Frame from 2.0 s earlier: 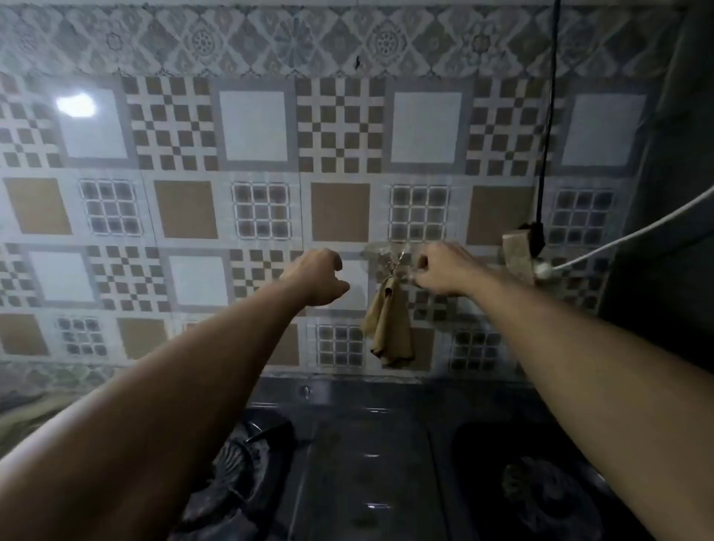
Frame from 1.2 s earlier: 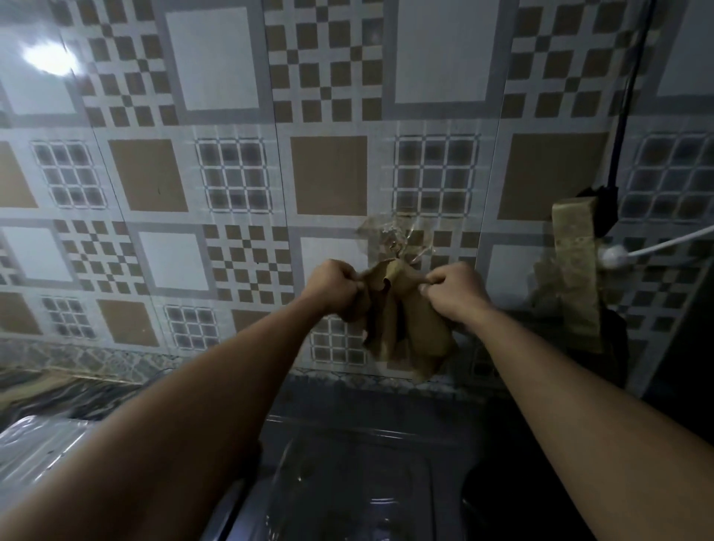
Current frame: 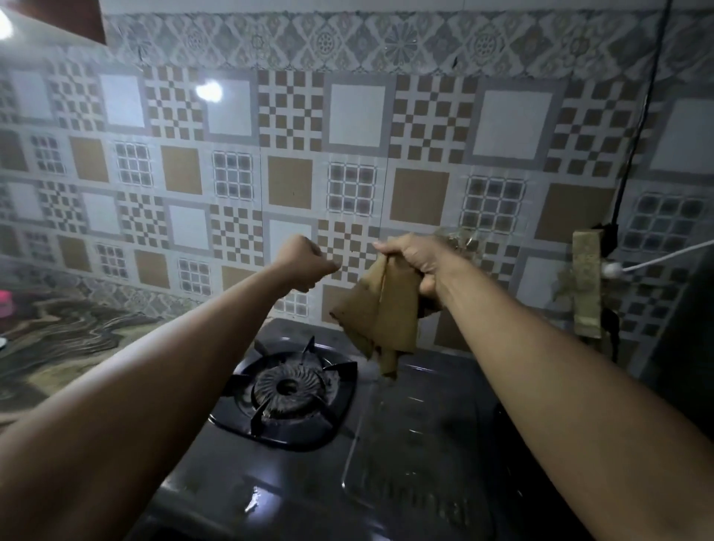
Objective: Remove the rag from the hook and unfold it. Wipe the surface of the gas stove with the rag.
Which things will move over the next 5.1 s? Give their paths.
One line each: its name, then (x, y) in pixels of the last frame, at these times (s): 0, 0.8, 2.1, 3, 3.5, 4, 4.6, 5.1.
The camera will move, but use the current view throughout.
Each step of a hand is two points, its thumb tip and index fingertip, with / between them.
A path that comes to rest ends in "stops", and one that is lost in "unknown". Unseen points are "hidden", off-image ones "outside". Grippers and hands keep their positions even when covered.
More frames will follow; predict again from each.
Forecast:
tan cloth rag: (384, 309) (368, 295) (392, 306) (388, 301) (382, 312) (431, 317) (401, 377) (345, 352)
left hand: (339, 264)/(326, 274) (334, 253)/(334, 267) (338, 291)/(338, 277) (336, 261)/(336, 261) (384, 273)/(377, 273) (401, 275)/(396, 284) (272, 343)/(258, 336) (272, 345)/(258, 331)
right hand: (366, 253)/(376, 258) (398, 257)/(396, 263) (438, 246)/(424, 244) (436, 251)/(442, 265) (419, 258)/(387, 278) (475, 293)/(432, 297) (389, 352)/(400, 339) (317, 337)/(330, 324)

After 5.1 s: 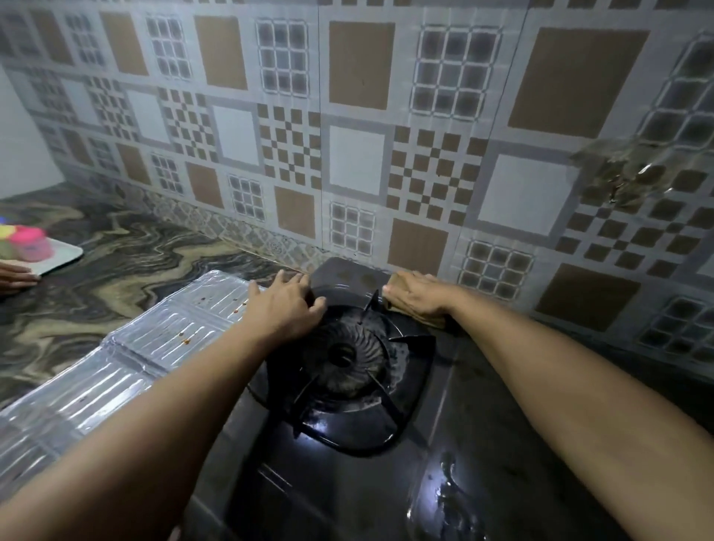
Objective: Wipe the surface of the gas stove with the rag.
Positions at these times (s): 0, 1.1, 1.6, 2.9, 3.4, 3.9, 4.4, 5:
tan cloth rag: (415, 310) (361, 282) (450, 354) (462, 363) (502, 342) (431, 440) outside (250, 506)
left hand: (324, 296)/(309, 275) (320, 296)/(281, 261) (321, 296)/(302, 264) (397, 332)/(371, 295) (399, 332)/(371, 295) (396, 334)/(371, 291) (299, 337)/(287, 324) (260, 335)/(272, 324)
right hand: (382, 289)/(397, 270) (335, 276)/(338, 254) (435, 341)/(428, 306) (444, 362)/(461, 325) (485, 333)/(510, 314) (415, 440)/(427, 381) outside/(374, 455) (212, 519)/(250, 432)

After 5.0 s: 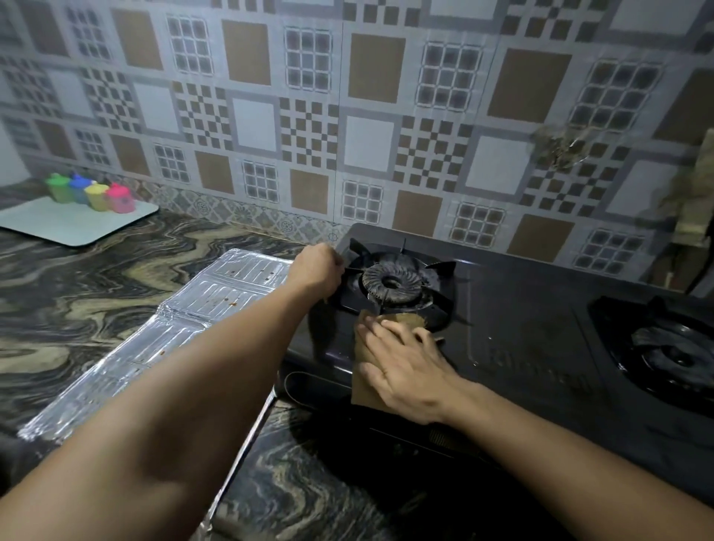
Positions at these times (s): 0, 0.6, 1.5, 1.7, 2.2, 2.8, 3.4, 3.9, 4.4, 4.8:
tan cloth rag: (377, 357) (300, 340) (299, 309) (268, 350) (301, 312) (312, 269) (324, 263) (328, 259) (324, 251) (341, 239)
left hand: (339, 268)/(342, 262) (253, 325)/(270, 332) (236, 341)/(253, 339) (236, 344)/(255, 346) (238, 339)/(255, 341) (304, 311)/(293, 321) (300, 313)/(288, 318) (304, 312)/(286, 321) (326, 276)/(313, 289) (334, 261)/(325, 271)
right hand: (361, 361)/(359, 321) (291, 327)/(301, 297) (286, 289)/(301, 293) (265, 328)/(279, 325) (272, 305)/(284, 304) (302, 279)/(304, 276) (325, 265)/(311, 270) (336, 257)/(325, 260) (338, 254)/(328, 252) (351, 245)/(340, 242)

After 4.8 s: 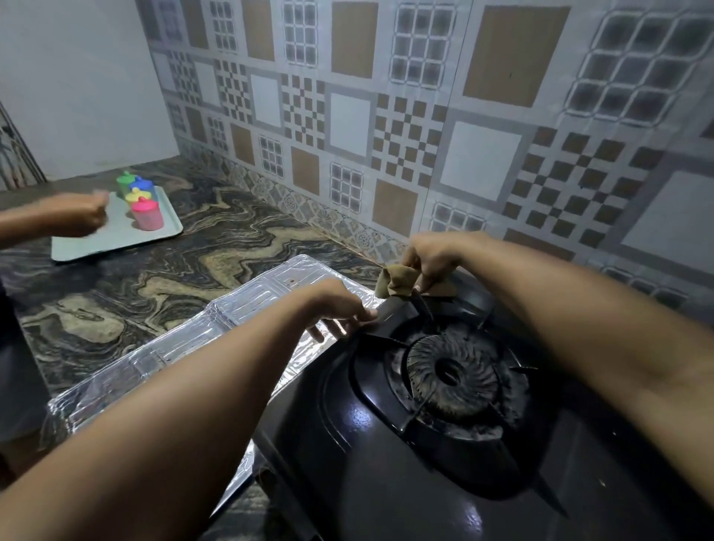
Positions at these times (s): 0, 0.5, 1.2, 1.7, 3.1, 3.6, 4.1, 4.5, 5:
tan cloth rag: (406, 282) (416, 279) (525, 317) (578, 356) outside outside outside hidden hidden
left hand: (380, 316)/(364, 327) (383, 320)/(365, 324) (372, 307)/(368, 307) (535, 318)/(529, 303) outside outside outside outside outside
right hand: (416, 294)/(405, 285) (414, 289)/(418, 275) (520, 330)/(544, 327) (566, 356)/(576, 305) outside outside outside unknown

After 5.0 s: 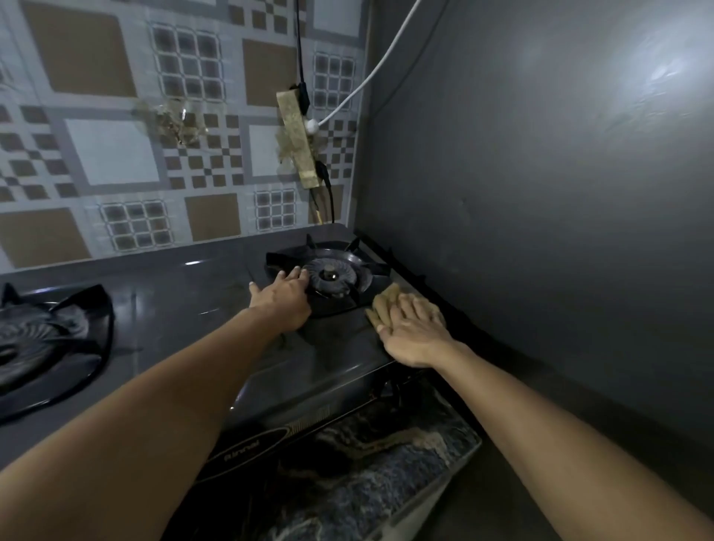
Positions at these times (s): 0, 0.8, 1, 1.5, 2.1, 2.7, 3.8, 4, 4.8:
tan cloth rag: (393, 305) (399, 306) (374, 316) (314, 339) (229, 302) (195, 264) (213, 268) (203, 275) (157, 310)
left hand: (301, 297)/(304, 266) (290, 301)/(306, 269) (289, 299)/(306, 267) (208, 290)/(197, 262) (110, 305)/(80, 287) (96, 281)/(58, 268) (90, 291)/(65, 285) (91, 291)/(64, 281) (75, 289)/(52, 279)
right hand: (378, 320)/(392, 295) (373, 311)/(408, 290) (343, 331)/(370, 301) (293, 362)/(311, 322) (200, 320)/(236, 279) (173, 275)/(198, 248) (244, 211)/(240, 192) (192, 241)/(214, 241) (143, 325)/(126, 292)

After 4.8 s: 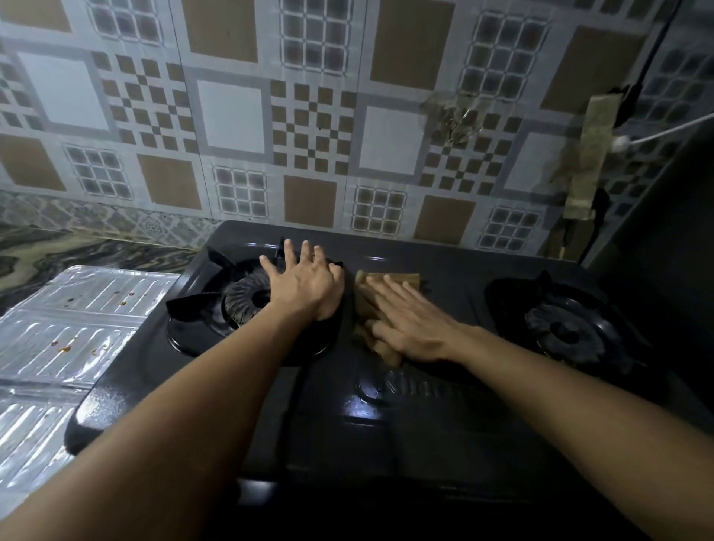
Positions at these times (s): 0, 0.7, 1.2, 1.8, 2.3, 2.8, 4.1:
tan cloth rag: (385, 310) (412, 330) (374, 374) (453, 439) (487, 408) (403, 397) (701, 447)
left hand: (331, 264)/(314, 246) (329, 267)/(319, 260) (327, 265)/(314, 261) (369, 289)/(355, 268) (350, 307)/(338, 297) (341, 311)/(316, 305) (457, 401)/(436, 397)
right hand: (369, 320)/(363, 280) (387, 334)/(401, 297) (340, 387)/(359, 339) (404, 448)/(435, 392) (454, 404)/(481, 369) (369, 402)/(386, 358) (702, 454)/(694, 415)

